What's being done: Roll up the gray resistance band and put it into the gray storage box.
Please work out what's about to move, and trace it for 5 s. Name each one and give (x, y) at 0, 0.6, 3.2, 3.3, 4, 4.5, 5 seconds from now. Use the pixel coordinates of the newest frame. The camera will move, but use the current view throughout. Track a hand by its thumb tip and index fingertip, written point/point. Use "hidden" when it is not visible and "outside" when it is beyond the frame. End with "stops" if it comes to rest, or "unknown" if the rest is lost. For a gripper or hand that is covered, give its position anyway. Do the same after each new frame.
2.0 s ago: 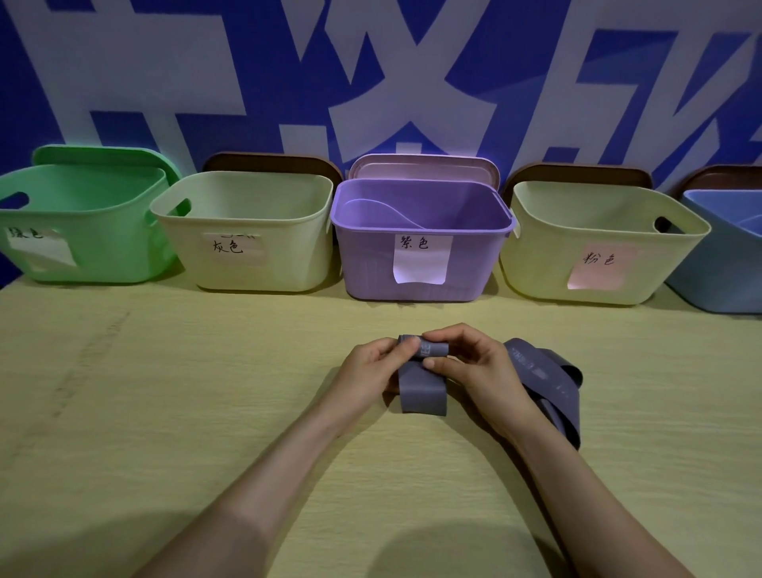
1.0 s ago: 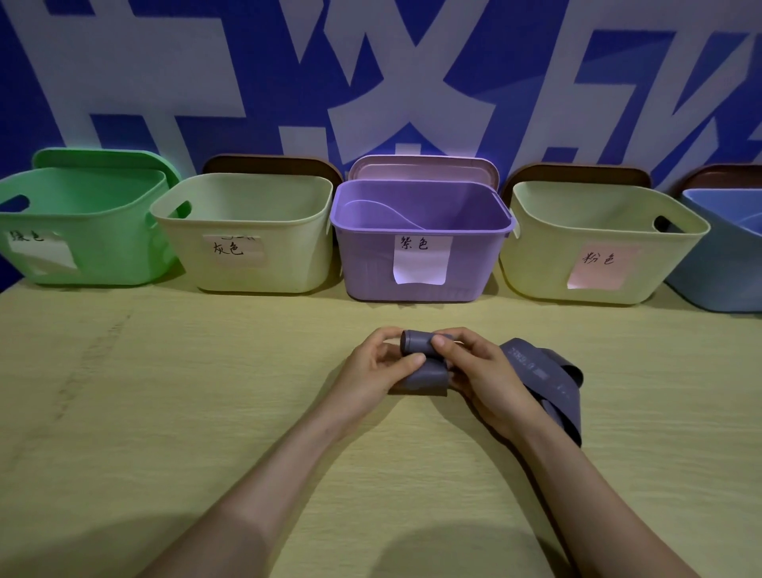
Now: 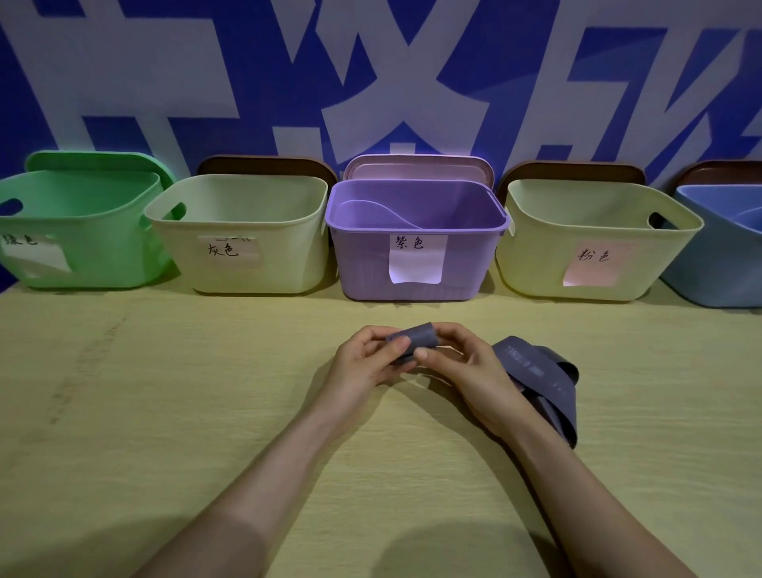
gray resistance band: (413, 341) (417, 346) (261, 244) (260, 240) (258, 225) (258, 225) hidden
gray resistance band: (543, 380) (543, 380) (543, 380) (543, 380) (543, 380) (543, 380) (526, 384)
left hand: (406, 340)/(405, 336) (414, 360)/(416, 340) (234, 237)/(241, 247) (236, 237)/(243, 247) (245, 136)/(241, 132) (470, 279)/(472, 267) (505, 396)/(500, 362)
right hand: (415, 352)/(419, 329) (417, 361)/(418, 336) (262, 242)/(270, 250) (260, 233)/(269, 249) (302, 113)/(307, 115) (548, 270)/(540, 248) (539, 386)/(546, 359)

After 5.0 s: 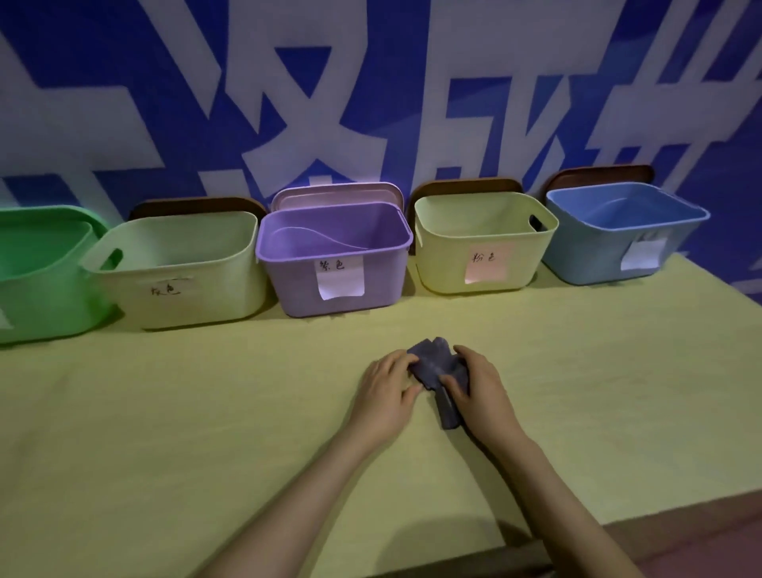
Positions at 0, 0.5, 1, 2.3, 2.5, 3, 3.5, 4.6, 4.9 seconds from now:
gray resistance band: (438, 371) (383, 331) (370, 319) (388, 337) (368, 341) (358, 308) (363, 280) (384, 414) (384, 433)
left hand: (419, 384)/(415, 357) (358, 356)/(335, 351) (314, 326)/(320, 306) (297, 320)/(300, 308) (318, 309)/(324, 286) (324, 246)/(283, 202) (357, 323)/(361, 314) (371, 450)/(358, 447) (356, 390)/(329, 375)
right hand: (444, 372)/(449, 349) (384, 351)/(386, 346) (356, 229)/(348, 245) (405, 349)/(414, 352) (393, 314)/(391, 314) (360, 248)/(358, 243) (362, 200)/(366, 206) (365, 337)/(371, 340) (363, 354)/(366, 357)

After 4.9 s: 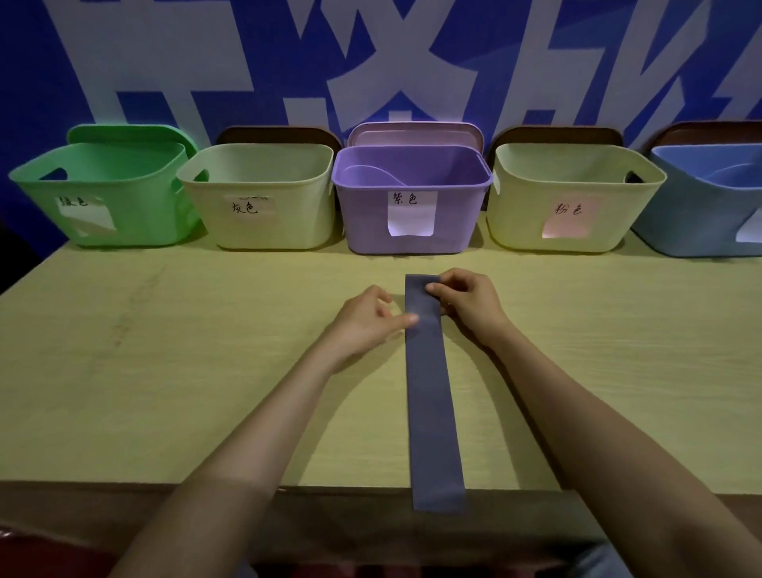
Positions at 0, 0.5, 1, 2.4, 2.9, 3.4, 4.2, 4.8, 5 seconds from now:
gray resistance band: (429, 387) (428, 385) (426, 368) (429, 367) stops
left hand: (420, 317)/(393, 303) (415, 288)/(413, 285) (420, 277)/(423, 281) (421, 292)/(421, 281) (423, 285)/(425, 288) (420, 290)/(415, 281) (420, 287)/(424, 288) (422, 297)/(423, 286) (423, 301)/(421, 286)
right hand: (428, 289)/(431, 292) (429, 287)/(424, 282) (430, 281)/(427, 279) (426, 289)/(425, 283) (427, 291)/(426, 282) (423, 287)/(419, 284) (425, 293)/(422, 281) (420, 303)/(423, 291) (422, 291)/(422, 291)

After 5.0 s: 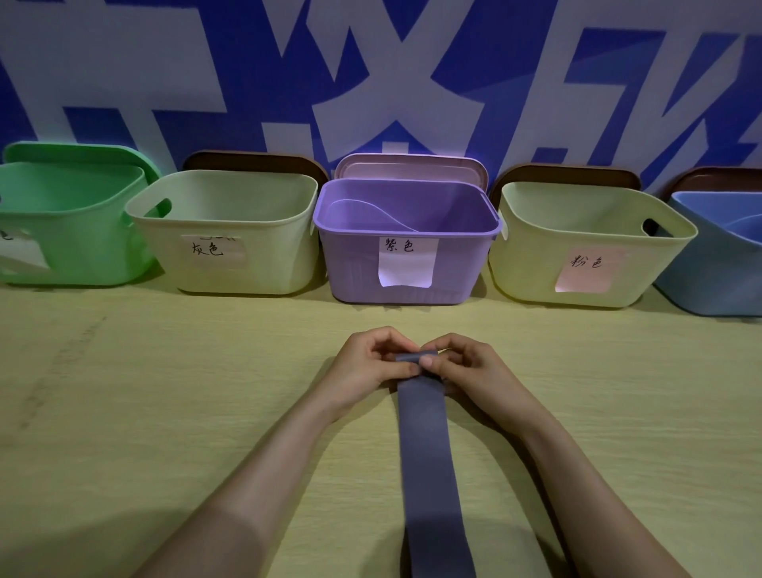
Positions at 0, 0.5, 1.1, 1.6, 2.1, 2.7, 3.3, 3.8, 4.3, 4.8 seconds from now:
gray resistance band: (429, 456) (430, 451) (431, 439) (431, 439) (433, 426) (429, 417) (426, 407) (430, 399) (425, 390) (420, 389)
left hand: (420, 372)/(418, 353) (414, 345)/(417, 346) (412, 345)/(412, 339) (420, 365)/(417, 340) (426, 362)/(424, 347) (422, 356)/(421, 340) (427, 364)/(421, 343) (426, 350)/(421, 351) (421, 358)/(414, 339) (418, 366)/(415, 334)
right hand: (418, 360)/(418, 358) (429, 354)/(428, 343) (417, 366)/(421, 340) (428, 347)/(422, 353) (428, 361)/(426, 344) (420, 368)/(422, 339) (433, 343)/(421, 342) (429, 363)/(423, 335) (419, 368)/(423, 335) (428, 346)/(419, 351)

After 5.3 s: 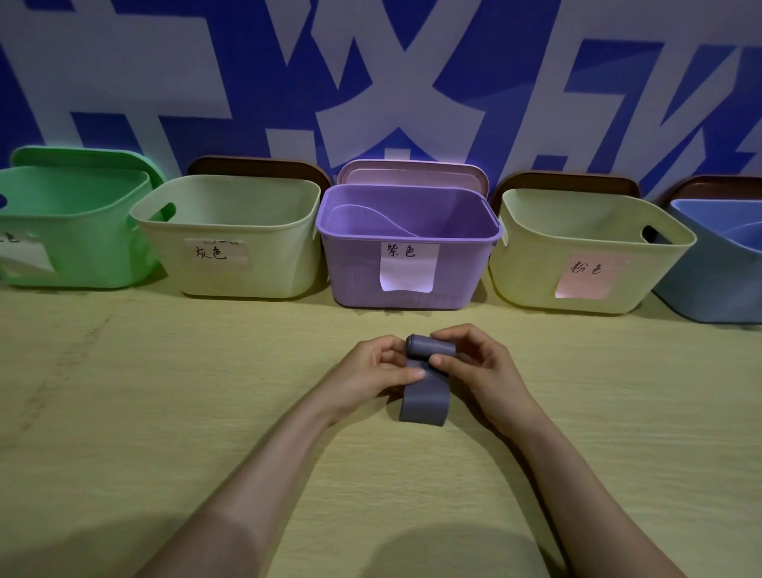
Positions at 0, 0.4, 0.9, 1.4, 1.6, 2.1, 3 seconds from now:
gray resistance band: (427, 375) (426, 369) (424, 361) (427, 360) (425, 352) stops
left hand: (425, 372)/(423, 355) (418, 346)/(418, 347) (418, 363)/(419, 335) (421, 358)/(417, 336) (416, 359)/(420, 338) (417, 353)/(420, 336) (420, 373)/(418, 350)
right hand: (430, 361)/(433, 340) (427, 367)/(430, 331) (420, 369)/(426, 345) (436, 346)/(426, 341) (433, 358)/(429, 338) (430, 354)/(431, 330) (423, 368)/(426, 344)

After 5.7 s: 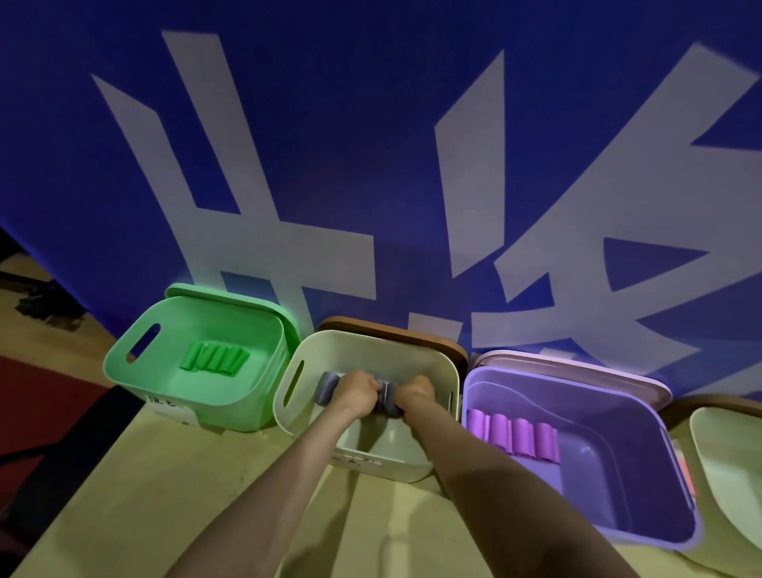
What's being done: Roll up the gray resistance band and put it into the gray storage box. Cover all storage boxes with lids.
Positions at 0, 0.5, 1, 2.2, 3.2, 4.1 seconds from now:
green box lid: (236, 301) (236, 301) (236, 301) (236, 301) (233, 299) (166, 309)
left hand: (372, 381)/(375, 388) (372, 380)/(375, 392) (372, 383)/(376, 380) (155, 348)/(161, 339) (187, 278)/(173, 296) (110, 300)/(110, 292)
right hand: (392, 399)/(396, 393) (390, 389)/(392, 391) (407, 385)/(407, 377) (187, 350)/(197, 322) (275, 300)/(314, 320) (221, 308)/(265, 310)

